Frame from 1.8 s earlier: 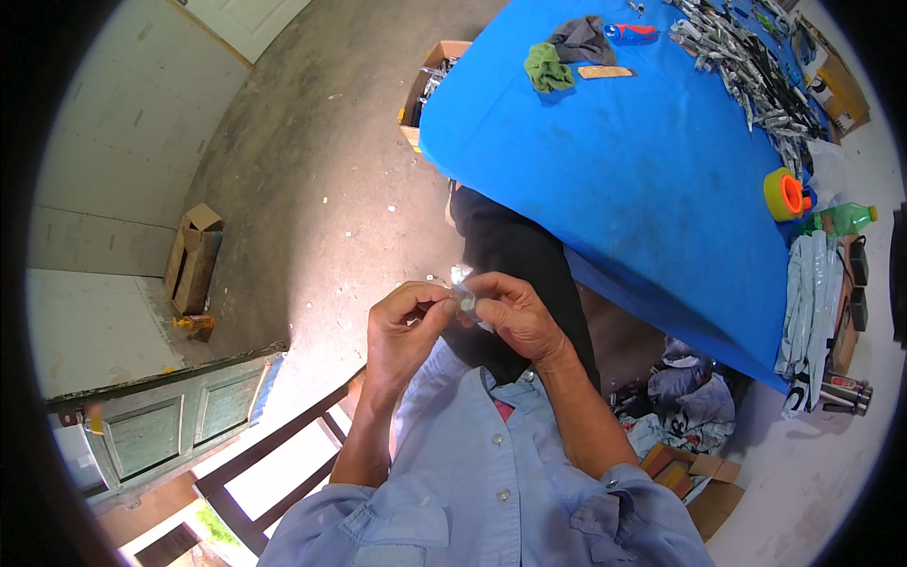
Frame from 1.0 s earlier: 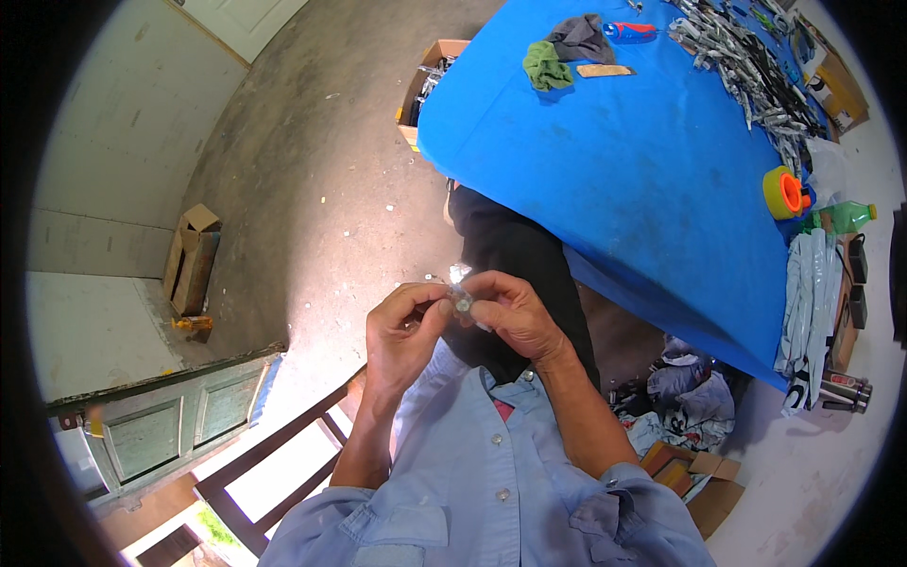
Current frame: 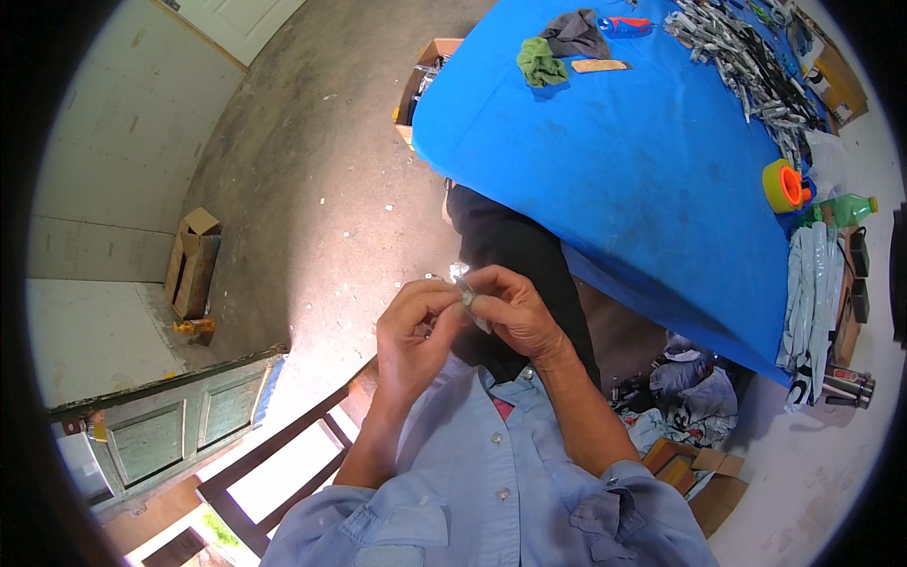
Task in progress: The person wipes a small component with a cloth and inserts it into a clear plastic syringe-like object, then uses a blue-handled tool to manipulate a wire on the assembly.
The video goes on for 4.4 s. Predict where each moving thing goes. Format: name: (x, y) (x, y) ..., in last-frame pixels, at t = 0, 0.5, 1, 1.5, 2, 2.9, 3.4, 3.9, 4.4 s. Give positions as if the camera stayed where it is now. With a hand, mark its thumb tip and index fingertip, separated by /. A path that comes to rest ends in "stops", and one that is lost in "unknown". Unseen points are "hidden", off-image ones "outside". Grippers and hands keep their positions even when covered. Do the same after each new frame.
slim silver metal component: (468, 298) (473, 299) (476, 295) (540, 244) (635, 173) (674, 110) (686, 107) (678, 107) (673, 105)
small blade with tan handle: (599, 65) (599, 65) (599, 65) (599, 65) (599, 65) (606, 70) (655, 74) (654, 91) (658, 84)
left hand: (459, 309)/(460, 297) (460, 313)/(452, 297) (449, 295)/(447, 291) (428, 278)/(445, 278) (449, 254)/(460, 243) (604, 79)/(599, 66) (650, 72)/(651, 74) (654, 95)/(650, 92) (654, 88)/(656, 80)
right hand: (475, 303)/(461, 287) (485, 295)/(462, 285) (488, 281)/(461, 269) (540, 253)/(533, 220) (627, 194)/(632, 160) (673, 106)/(668, 95) (683, 108)/(680, 97) (673, 111)/(672, 96) (675, 110)/(669, 100)

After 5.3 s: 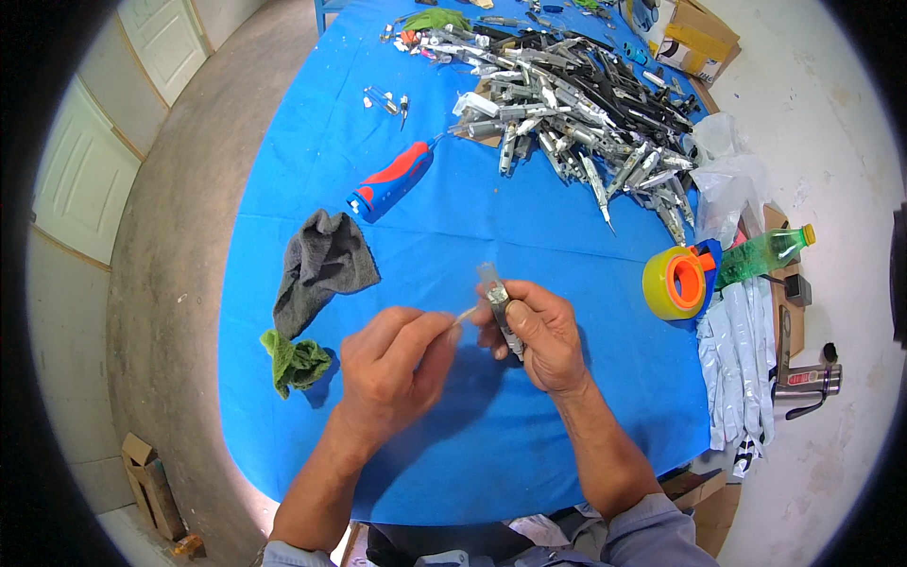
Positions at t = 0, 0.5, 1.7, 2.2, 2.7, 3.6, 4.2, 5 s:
slim silver metal component: (502, 312) (500, 317) (485, 337) (490, 336) (488, 335) (490, 334) (496, 324) (496, 322)
small blade with tan handle: (458, 320) (450, 325) (452, 328) (448, 340) (447, 334) (445, 330) (454, 350) (458, 353)
left hand: (448, 334)/(446, 324) (453, 328)/(450, 322) (460, 324)/(455, 335) (465, 338)/(463, 343) (458, 329)/(455, 337) (456, 328)/(450, 336) (472, 346)/(460, 356) (471, 354)/(459, 362)
right hand: (511, 306)/(482, 289) (517, 293)/(477, 283) (502, 302)/(459, 305) (504, 299)/(460, 304) (502, 301)/(459, 306) (506, 298)/(460, 304) (513, 291)/(469, 292) (514, 289)/(470, 288)

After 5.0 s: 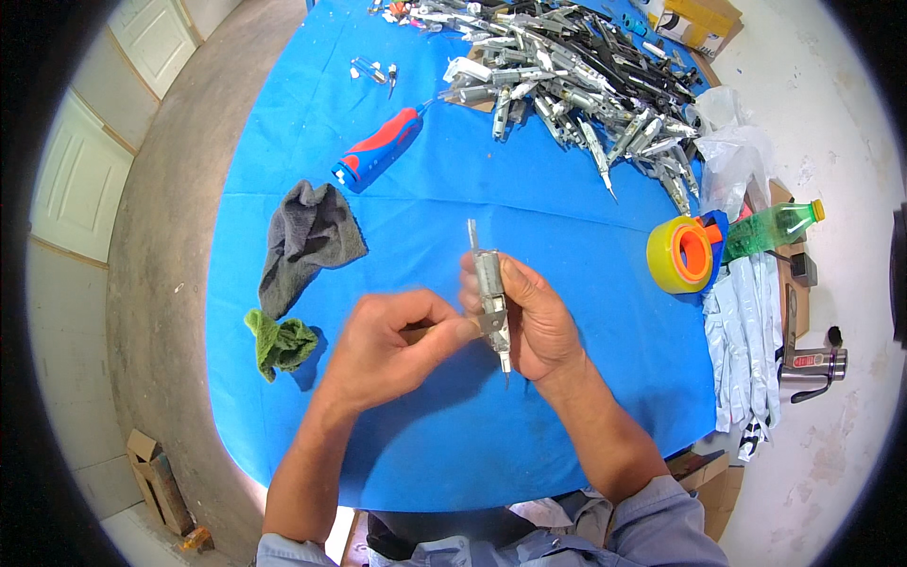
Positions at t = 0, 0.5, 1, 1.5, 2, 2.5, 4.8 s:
slim silver metal component: (492, 293) (492, 294) (493, 292) (491, 291) (496, 289) (473, 295) (394, 543)
small blade with tan handle: (451, 327) (448, 324) (443, 322) (451, 332) (400, 260) (418, 298) (418, 298)
small green cloth: (279, 343) (279, 343) (279, 343) (279, 343) (279, 343) hidden outside
left hand: (465, 329)/(452, 338) (460, 324)/(450, 332) (462, 321)/(449, 330) (467, 331)/(456, 342) (397, 267)/(395, 277) (333, 326)/(327, 301) outside
right hand: (510, 258)/(463, 258) (511, 257)/(464, 257) (513, 256)/(464, 258) (510, 256)/(462, 258) (518, 244)/(477, 240) (484, 261)/(455, 255) (389, 529)/(373, 525)

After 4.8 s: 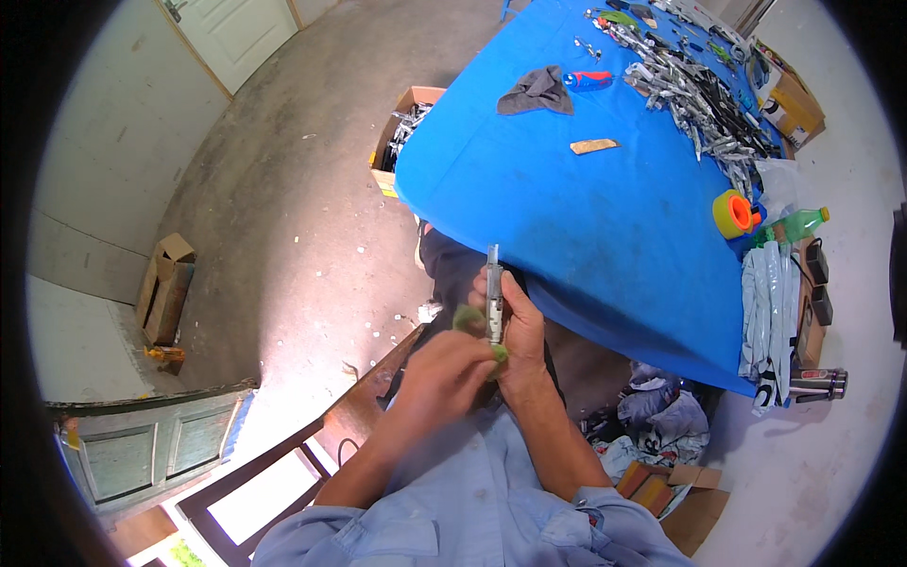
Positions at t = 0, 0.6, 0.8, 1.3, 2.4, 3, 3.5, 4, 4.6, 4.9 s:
slim silver metal component: (493, 301) (462, 320) (473, 317) (469, 320) (468, 323) (462, 325) (467, 326) (465, 326) (474, 324) (477, 324)
small green cloth: (478, 329) (461, 300) (467, 312) (471, 297) (451, 319) (453, 323) (454, 325) (463, 328) stops
left hand: (487, 360)/(489, 352) (455, 310)/(455, 302) (463, 327)/(465, 319) (460, 303)/(462, 296) (439, 318)/(441, 312) (436, 319)/(433, 322) (441, 327)/(441, 325) (448, 329)/(447, 330) (454, 322)/(454, 320) (448, 326)/(446, 320)
right hand: (507, 274)/(489, 272) (474, 301)/(463, 291) (482, 298)/(473, 288) (485, 301)/(476, 287) (483, 309)/(466, 304) (473, 318)/(458, 313) (482, 312)/(463, 309) (476, 313)/(462, 314) (486, 311)/(469, 303) (491, 309)/(469, 299)

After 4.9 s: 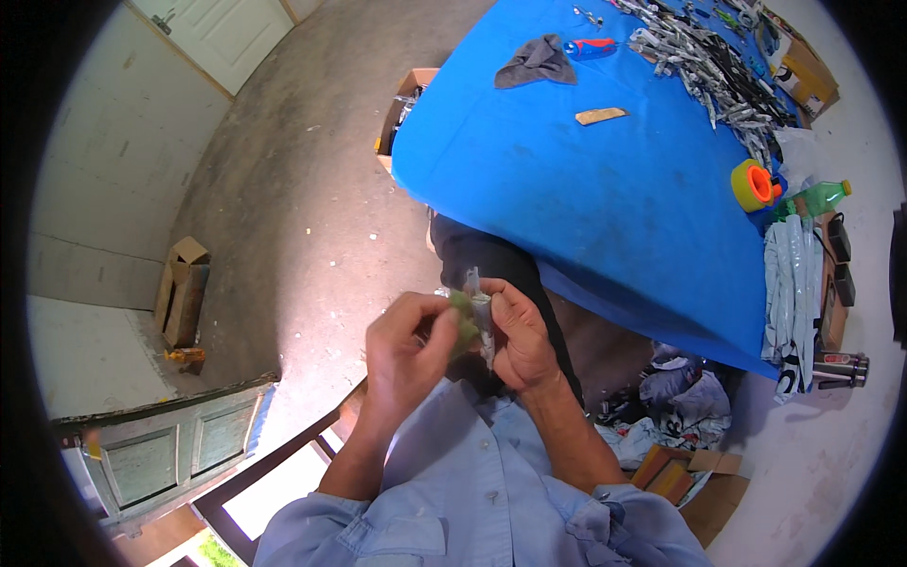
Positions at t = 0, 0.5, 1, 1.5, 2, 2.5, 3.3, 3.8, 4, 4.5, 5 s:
slim silver metal component: (482, 312) (483, 314) (473, 324) (487, 318) (487, 321) (495, 324) (491, 354) (489, 350) (500, 333) (490, 338) (452, 311)
small green cloth: (463, 318) (457, 314) (447, 268) (457, 267) (487, 297) (496, 320) (445, 303) (470, 328) (452, 331) (439, 308) (424, 324)
left hand: (450, 316)/(447, 310) (440, 303)/(439, 297) (439, 274)/(435, 265) (443, 272)/(446, 266) (473, 302)/(474, 295) (482, 333)/(490, 325) (434, 307)/(429, 305) (456, 334)/(458, 328) (439, 337)/(439, 334) (431, 312)/(427, 307) (416, 329)/(409, 326)
right hand: (496, 296)/(473, 286) (502, 294)/(474, 287) (489, 299)/(465, 298) (500, 291)/(476, 290) (492, 290)/(473, 289) (500, 290)/(482, 290) (482, 318)/(466, 326) (479, 315)/(464, 320) (492, 300)/(475, 305) (481, 303)/(465, 310) (434, 279)/(421, 285)

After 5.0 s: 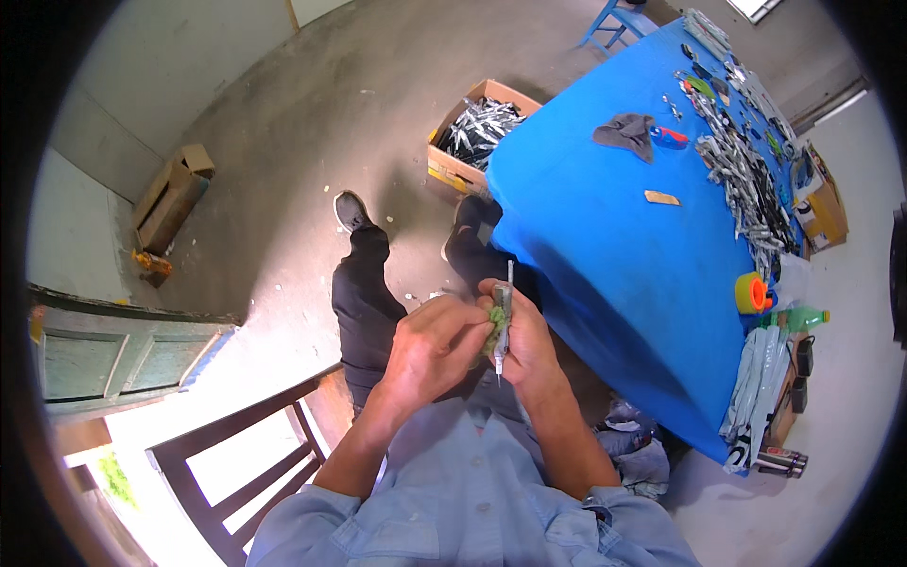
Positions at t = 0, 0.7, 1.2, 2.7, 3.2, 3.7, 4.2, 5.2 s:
slim silver metal component: (503, 319) (430, 273) (415, 257) (560, 227) (570, 226) (571, 224) (568, 226) (566, 230)
small green cloth: (495, 323) (412, 265) (391, 243) (560, 203) (570, 229) (579, 232) (573, 230) (563, 214)
left hand: (484, 326)/(480, 321) (404, 273)/(400, 265) (383, 256)/(378, 245) (553, 209)/(553, 205) (560, 228)/(561, 220) (573, 238)/(574, 230) (565, 232)/(564, 227) (555, 209)/(556, 202)
right hand: (497, 285)/(482, 285) (423, 245)/(411, 251) (406, 230)/(394, 237) (569, 186)/(543, 207) (578, 182)/(545, 207) (576, 184)/(543, 206) (571, 185)/(539, 207) (566, 192)/(537, 208)

